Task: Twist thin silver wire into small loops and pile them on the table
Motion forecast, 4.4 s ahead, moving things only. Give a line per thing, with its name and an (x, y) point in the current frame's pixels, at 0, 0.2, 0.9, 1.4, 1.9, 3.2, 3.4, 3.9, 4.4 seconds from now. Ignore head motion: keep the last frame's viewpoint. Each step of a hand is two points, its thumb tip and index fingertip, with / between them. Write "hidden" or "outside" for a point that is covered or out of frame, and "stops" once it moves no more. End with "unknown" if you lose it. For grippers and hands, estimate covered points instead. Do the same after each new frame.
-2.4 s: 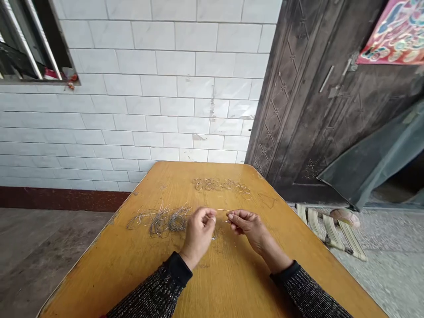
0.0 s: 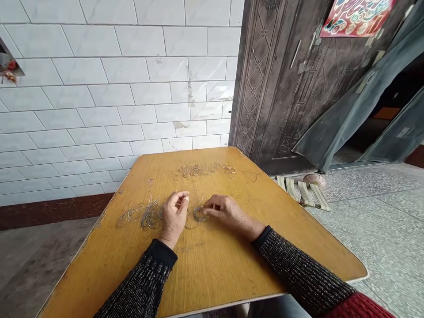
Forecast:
thin silver wire strand: hidden hidden (205, 201) (201, 202) (210, 198) (209, 193) (208, 194) (209, 197) (209, 198)
left hand: (189, 198)/(190, 197) (187, 199)/(189, 197) (190, 200)/(191, 197) (201, 197)/(200, 195) (201, 197)/(203, 198) (207, 201)/(207, 203) (205, 201)/(206, 201) (205, 200)/(203, 199) (205, 201)/(203, 198)
right hand: (206, 212)/(206, 213) (203, 222)/(202, 223) (213, 195)/(214, 200) (210, 206)/(205, 205) (215, 195)/(217, 201) (218, 195)/(216, 202) (219, 197)/(216, 200) (220, 194)/(220, 197) (220, 194)/(220, 197)

